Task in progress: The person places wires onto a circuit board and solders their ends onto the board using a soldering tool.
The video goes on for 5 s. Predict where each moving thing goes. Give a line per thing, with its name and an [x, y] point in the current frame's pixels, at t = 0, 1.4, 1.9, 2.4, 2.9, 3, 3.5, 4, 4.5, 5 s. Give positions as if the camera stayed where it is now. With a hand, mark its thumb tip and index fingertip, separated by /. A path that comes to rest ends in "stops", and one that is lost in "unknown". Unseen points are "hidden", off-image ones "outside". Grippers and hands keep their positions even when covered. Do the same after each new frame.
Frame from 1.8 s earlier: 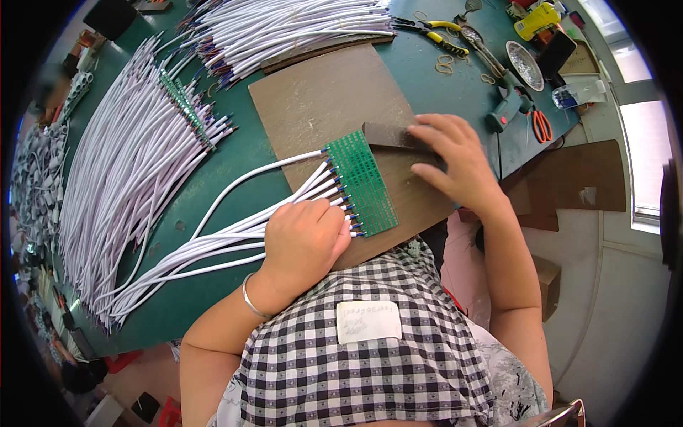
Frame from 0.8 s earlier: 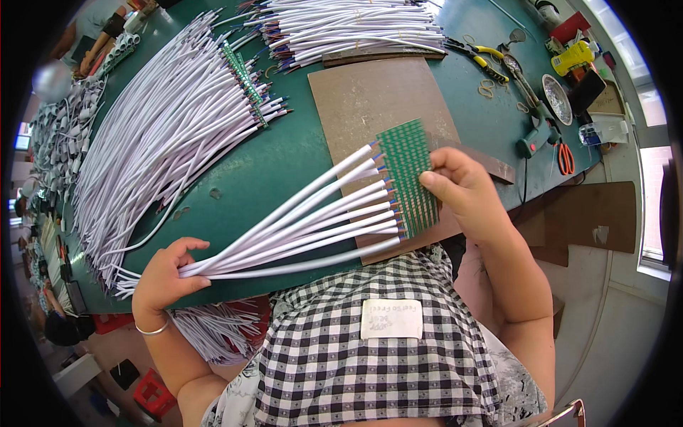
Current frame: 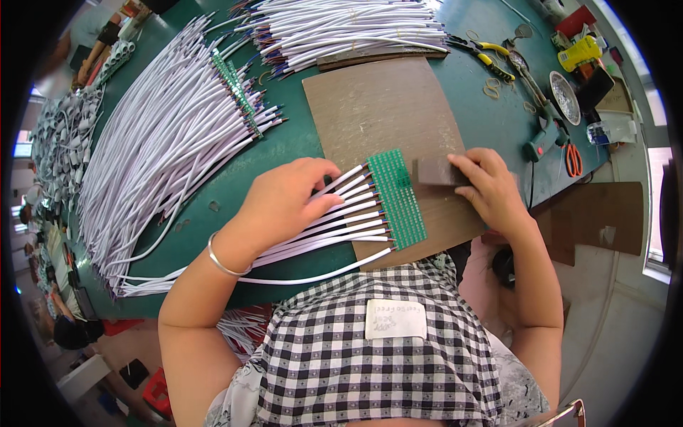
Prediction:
bunch of white wires: [272, 243] [260, 231] [255, 239] [252, 238] [252, 239] [252, 239] [252, 240] [252, 240] [250, 245] [255, 238]
flat metal bar: [461, 174] [458, 191] stops
green soldering gun: [545, 133] [586, 147] [473, 239] [460, 241] [453, 234] [453, 236] [452, 236] [497, 230] [481, 233] [467, 239]
left hand: [329, 194]/[327, 178] [356, 179]/[346, 177] [362, 176]/[351, 175] [359, 182]/[355, 177] [357, 183]/[357, 176] unknown
right hand: [460, 189]/[454, 155] [576, 164]/[581, 158] [451, 273]/[451, 248] [443, 272]/[441, 253] [443, 270]/[441, 247] [442, 271]/[441, 253] [442, 270]/[442, 259] [473, 275]/[472, 236] [460, 272]/[462, 247] [449, 275]/[451, 256]

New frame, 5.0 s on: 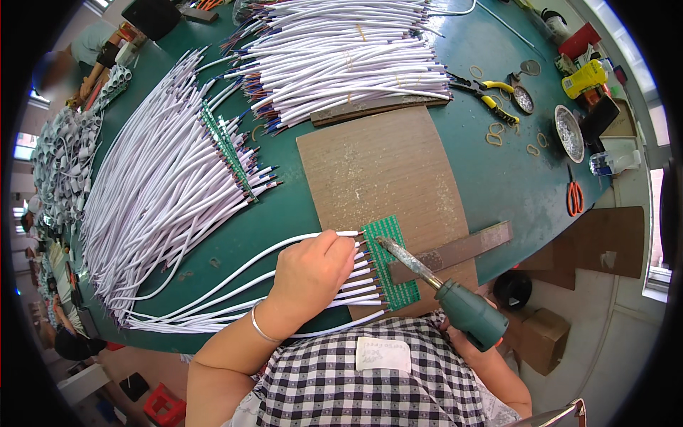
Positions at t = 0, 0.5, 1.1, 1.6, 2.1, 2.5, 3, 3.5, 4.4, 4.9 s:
green soldering gun: [458, 303] [452, 302] [445, 307] [465, 321] [456, 327] [449, 326] [453, 323] [446, 316] [439, 318] [463, 335]
left hand: [348, 254]/[348, 249] [353, 254]/[346, 254] [353, 249]/[348, 250] [354, 252]/[346, 250] [334, 271]/[334, 260] [340, 274]/[339, 260] [339, 263]/[336, 261] [343, 260]/[334, 260] [345, 258]/[336, 253] [345, 257]/[334, 254]
right hand: [442, 327]/[444, 310] [440, 326]/[444, 304] [433, 332]/[443, 300] [436, 331]/[442, 312] [431, 345]/[439, 323] [424, 342]/[431, 322] [429, 342]/[435, 322] [426, 342]/[435, 321] [423, 339]/[437, 315] [437, 339]/[439, 323]

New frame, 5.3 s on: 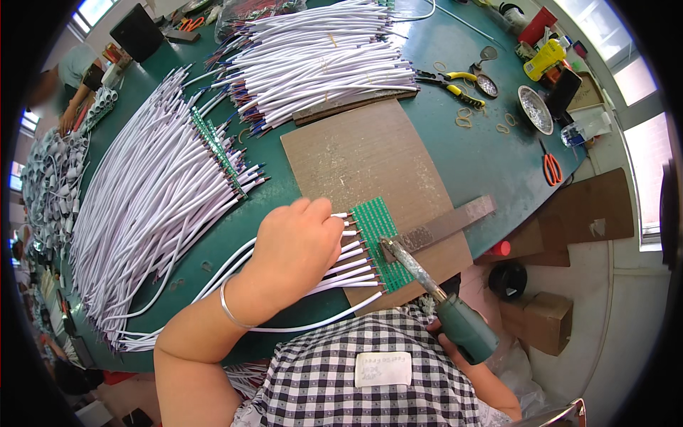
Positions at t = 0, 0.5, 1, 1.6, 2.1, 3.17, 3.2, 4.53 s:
green soldering gun: [456, 316] [448, 313] [442, 309] [434, 308] [433, 309] [457, 326] [456, 326] [436, 315]
left hand: [335, 238]/[329, 236] [329, 267]/[332, 253] [334, 260]/[321, 268] [328, 259]/[319, 266] [326, 259]/[320, 265] [327, 282]/[332, 268] [325, 280]/[329, 266] [322, 277]/[326, 264]
right hand: [429, 333]/[436, 310] [423, 338]/[429, 314] [421, 335]/[427, 318] [423, 332]/[426, 315] [421, 335]/[425, 316] [447, 328]/[433, 315] [447, 327]/[433, 314] [423, 334]/[431, 313]

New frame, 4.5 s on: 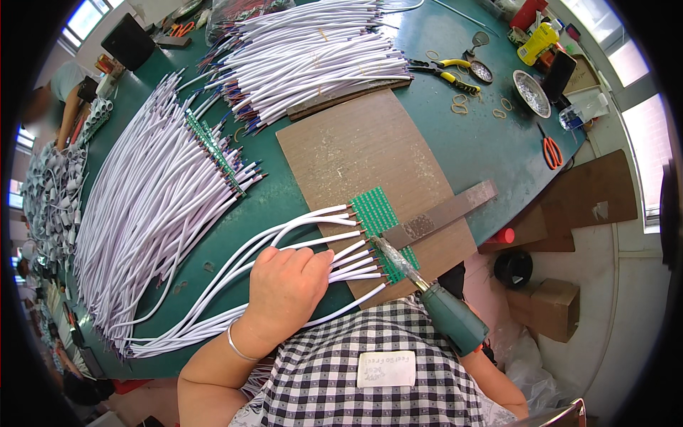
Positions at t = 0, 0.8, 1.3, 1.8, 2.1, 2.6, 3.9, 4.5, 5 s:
green soldering gun: [443, 305] [453, 326] [449, 319] [444, 313] [446, 312] [460, 314] [461, 320] [451, 314] [448, 315]
left hand: [324, 271]/[328, 258] [322, 279]/[330, 265] [329, 278]/[326, 277] [333, 277]/[325, 281] [333, 277]/[324, 280] [332, 276]/[323, 279] [342, 281]/[334, 279] [348, 281]/[333, 286] [349, 280]/[335, 285]
right hand: [431, 324]/[437, 303] [444, 323]/[437, 314] [436, 326]/[433, 308] [434, 326]/[437, 307] [432, 326]/[438, 307] [440, 325]/[446, 307] [443, 338]/[442, 322] [444, 338]/[440, 317] [438, 345]/[439, 313]

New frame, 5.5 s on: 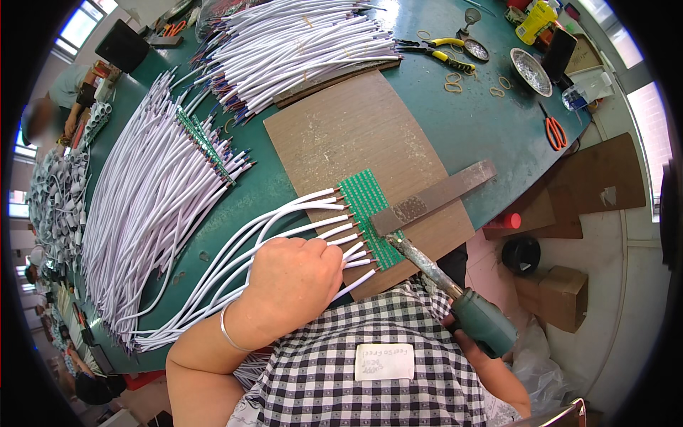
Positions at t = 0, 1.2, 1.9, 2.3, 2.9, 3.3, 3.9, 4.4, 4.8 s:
green soldering gun: [473, 310] [457, 308] [451, 306] [450, 304] [451, 302] [477, 309] [474, 309] [470, 309] [462, 304]

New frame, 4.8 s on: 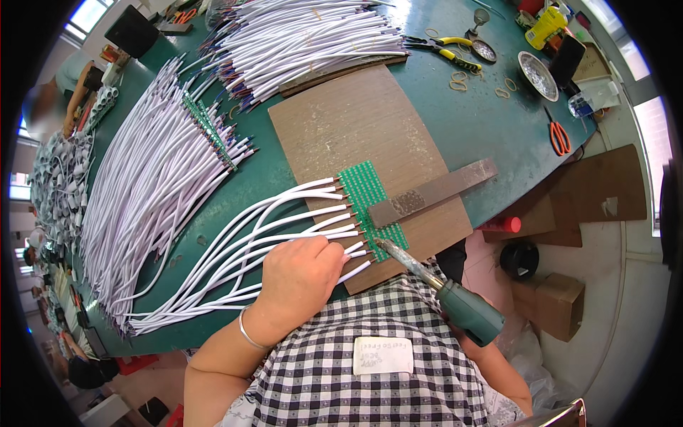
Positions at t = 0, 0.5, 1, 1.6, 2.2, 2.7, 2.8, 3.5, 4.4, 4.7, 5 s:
green soldering gun: [457, 302] [452, 301] [449, 303] [447, 304] [449, 305] [450, 301] [450, 301] [480, 301] [461, 305] [454, 307] [453, 308]
right hand: [440, 320]/[442, 307] [444, 323]/[440, 308] [440, 325]/[440, 305] [436, 326]/[442, 300] [444, 320]/[444, 297] [442, 323]/[441, 301] [442, 325]/[443, 303] [461, 326]/[457, 298] [447, 320]/[450, 305] [442, 319]/[448, 304] [440, 321]/[447, 301]

